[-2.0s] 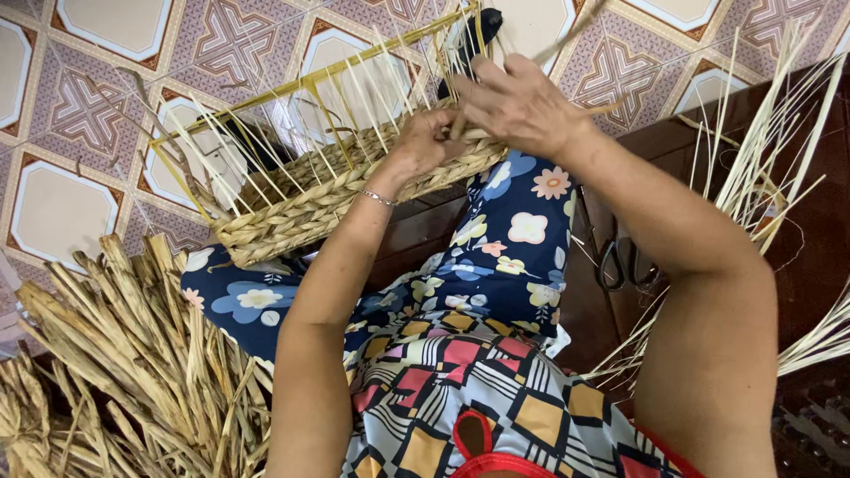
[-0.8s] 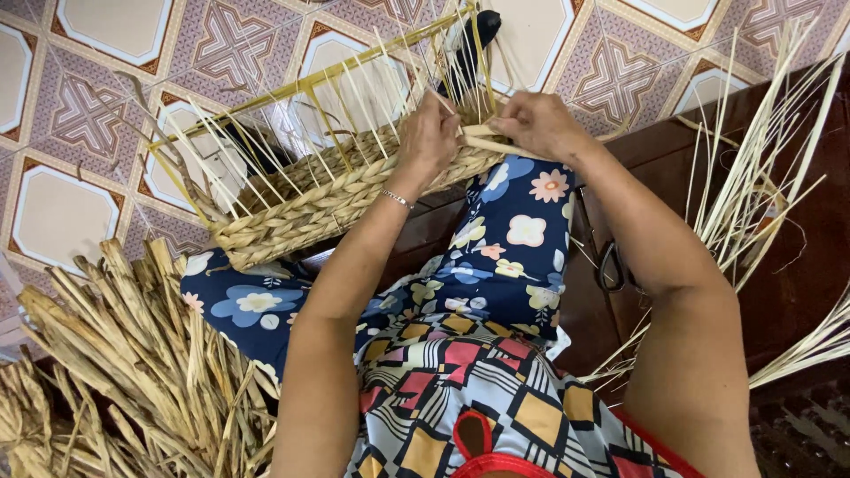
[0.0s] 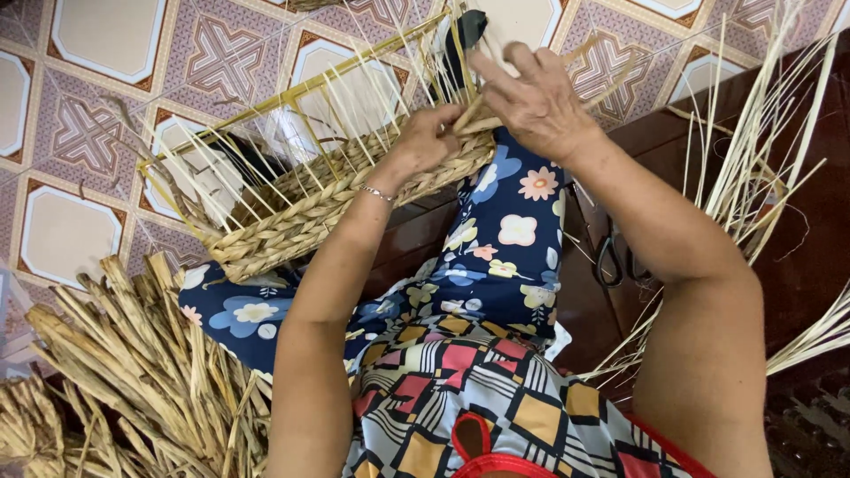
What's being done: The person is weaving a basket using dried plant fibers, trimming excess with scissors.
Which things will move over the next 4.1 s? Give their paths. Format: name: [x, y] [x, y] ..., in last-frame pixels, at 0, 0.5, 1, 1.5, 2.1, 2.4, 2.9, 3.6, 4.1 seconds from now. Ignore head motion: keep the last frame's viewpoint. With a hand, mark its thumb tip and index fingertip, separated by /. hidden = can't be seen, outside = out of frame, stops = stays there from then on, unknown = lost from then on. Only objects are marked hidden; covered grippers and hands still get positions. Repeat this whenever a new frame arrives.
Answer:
partly woven basket with yellow wire frame: [329, 162] [327, 165] [327, 166] [328, 161] [327, 162] [329, 159] [327, 160] [322, 154] [307, 135]
left hand: [462, 143]/[475, 122] [469, 117]/[470, 105] [470, 125]/[467, 120] [458, 125]/[448, 122] [465, 128]/[469, 84] [470, 103]/[451, 64] [472, 105]/[470, 106] [485, 84]/[462, 104] [433, 62]/[425, 72]
right hand: [490, 98]/[497, 94] [502, 99]/[505, 106] [503, 97]/[504, 105] [473, 115]/[495, 107] [519, 128]/[515, 113] [494, 66]/[493, 40] [465, 51]/[450, 49] [503, 81]/[506, 86] [545, 26]/[526, 45]

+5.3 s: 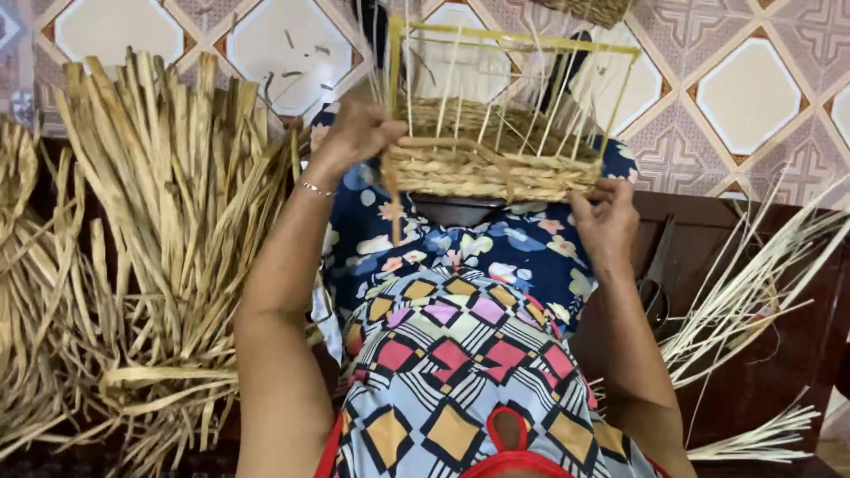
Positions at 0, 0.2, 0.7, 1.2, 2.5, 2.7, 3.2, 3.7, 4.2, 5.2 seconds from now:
partly woven basket with yellow wire frame: [498, 130] [508, 129] [517, 127] [520, 127] [524, 126] [511, 120] [500, 123] [500, 135] [512, 140] [508, 133]
long flat dried fiber strand: hidden hidden hidden hidden hidden hidden [298, 186] [222, 111] [237, 164] [441, 43]
left hand: [402, 124]/[393, 136] [407, 128]/[391, 144] [403, 140]/[405, 133] [400, 152]/[403, 133] [429, 127]/[418, 66] [423, 124]/[420, 67] [285, 148]/[260, 152] [205, 158]/[205, 155] [189, 196]/[183, 201] [412, 83]/[411, 51]
right hand: [573, 194]/[602, 182] [575, 184]/[600, 168] [445, 183]/[442, 173] [420, 137]/[424, 99] [456, 139]/[478, 146] [440, 160]/[473, 154] [431, 163]/[463, 160] [408, 167]/[422, 142] [378, 127]/[369, 131] [451, 43]/[448, 18]

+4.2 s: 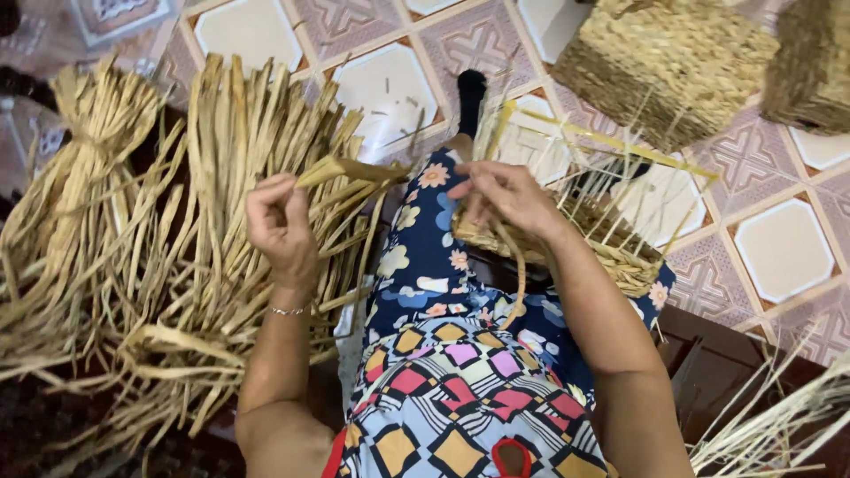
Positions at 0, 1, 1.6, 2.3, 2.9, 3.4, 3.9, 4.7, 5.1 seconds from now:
black scissors: [685, 374] [685, 374] [685, 374] [683, 378] [684, 259] [655, 246] [690, 254] [710, 340] [686, 354]
long flat dried fiber strand: [348, 170] [553, 117] [513, 194] [565, 193] [544, 231] [533, 243] [529, 257] [496, 239] [491, 247]
left hand: [300, 186]/[295, 189] [519, 142]/[522, 116] [553, 148]/[548, 132] [602, 181]/[607, 166] [596, 163]/[594, 166] [582, 172]/[584, 182] [581, 193]/[571, 202] [573, 159]/[566, 152] [574, 186]/[582, 170]
right hand: [475, 170]/[459, 171] [565, 119]/[567, 100] [671, 217]/[674, 201] [664, 386]/[691, 384] [606, 293]/[648, 239] [558, 280]/[609, 233] [570, 269]/[617, 227] [663, 339]/[700, 349] [647, 351]/[668, 357]

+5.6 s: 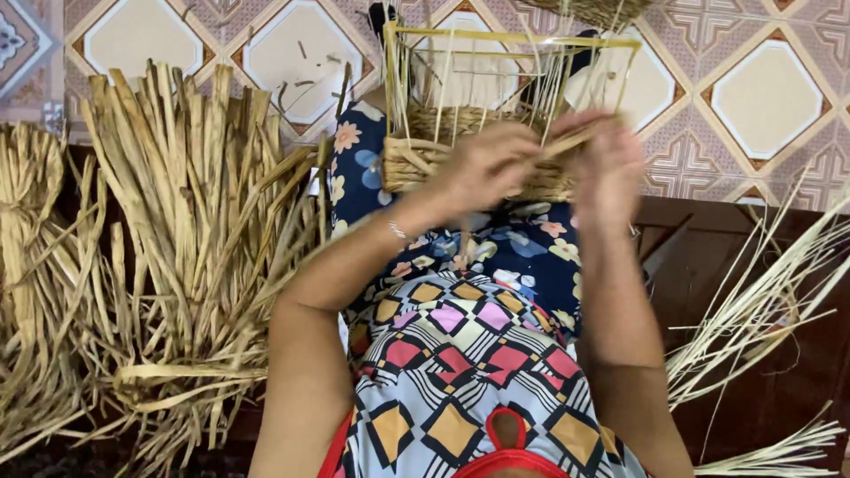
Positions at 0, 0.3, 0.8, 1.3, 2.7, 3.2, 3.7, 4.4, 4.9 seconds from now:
partly woven basket with yellow wire frame: [498, 130] [507, 131] [514, 129] [519, 130] [521, 130] [519, 132] stops
long flat dried fiber strand: [547, 149] [630, 118] [563, 167] [551, 175] [523, 219] [512, 213] [577, 241] [605, 114] [594, 150]
left hand: [520, 162]/[528, 144] [400, 124]/[396, 130] [406, 147]/[403, 143] [416, 159]/[405, 156] [449, 137]/[446, 135] [433, 142]/[430, 143] [441, 139]/[451, 124] [463, 184]/[460, 158] [465, 149]/[462, 140]

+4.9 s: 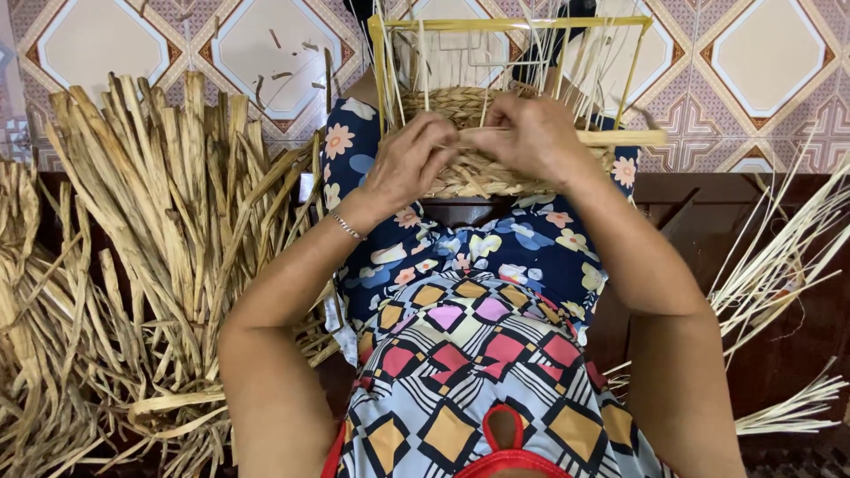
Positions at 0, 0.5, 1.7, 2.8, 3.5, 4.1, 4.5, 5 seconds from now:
partly woven basket with yellow wire frame: [505, 119] [506, 119] [499, 122] [494, 120] [498, 120] [494, 110] [478, 99] [472, 99]
long flat dried fiber strand: [591, 138] [592, 184] [595, 214] [609, 229] [617, 229] [607, 219] [523, 186] [534, 189]
left hand: [453, 146]/[449, 137] [449, 128]/[441, 118] [461, 136]/[453, 123] [463, 132]/[456, 130] [467, 73]/[464, 77] [449, 129]/[445, 131] [439, 121]/[433, 127] [431, 121]/[423, 127]
right hand: [469, 140]/[495, 136] [488, 153]/[503, 149] [475, 152]/[474, 143] [486, 153]/[506, 153] [487, 152]/[511, 156] [487, 140]/[516, 132] [608, 172]/[615, 166] [627, 245]/[650, 236]

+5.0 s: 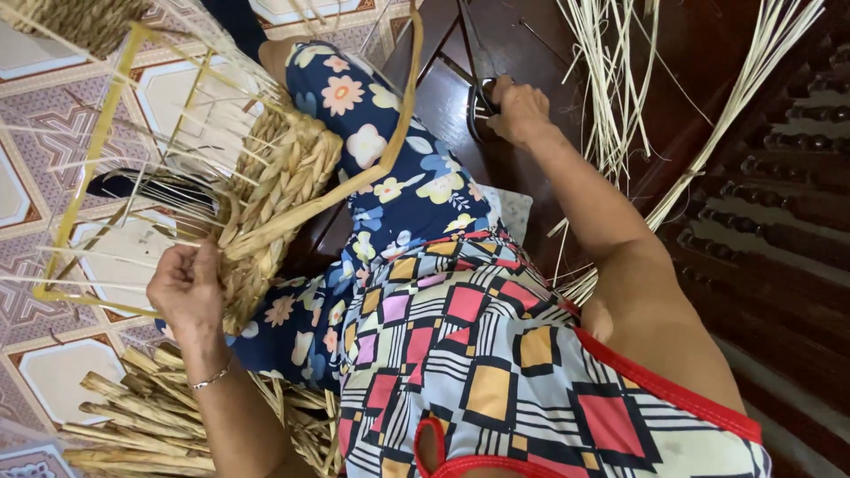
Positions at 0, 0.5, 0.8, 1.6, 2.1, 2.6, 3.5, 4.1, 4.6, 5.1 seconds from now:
partly woven basket with yellow wire frame: [219, 193] [227, 192] [223, 187] [219, 206] [207, 210] [213, 211] [219, 196] [212, 200] [199, 201] [193, 219]
black scissors: [483, 86] [519, 57] [525, 99] [525, 99] [525, 99] [525, 99] [525, 99] [525, 99] hidden hidden
long flat dried fiber strand: [352, 186] [353, 187] [348, 189] [345, 211] [356, 286] [363, 326] [366, 253] [356, 272] [324, 194] [317, 190]
thin white stick: hidden [487, 121] [486, 123] [343, 158] [220, 210] [218, 205] [203, 202] [198, 200] hidden hidden
left hand: [207, 243]/[209, 253] [207, 244]/[210, 253] [216, 233]/[215, 235] [262, 254]/[245, 235] [256, 269]/[242, 263] [251, 272]/[238, 269] [227, 230]/[218, 226] [225, 222]/[197, 216] [234, 213]/[209, 200] [172, 318]/[164, 322]
right hand: [490, 125]/[501, 98] [536, 97]/[530, 85] [512, 137]/[513, 132] [338, 113]/[341, 121] [213, 207]/[218, 205] [214, 205]/[214, 203] [247, 226]/[243, 202] [264, 268]/[245, 237] [245, 229]/[249, 221] [244, 227]/[246, 219]

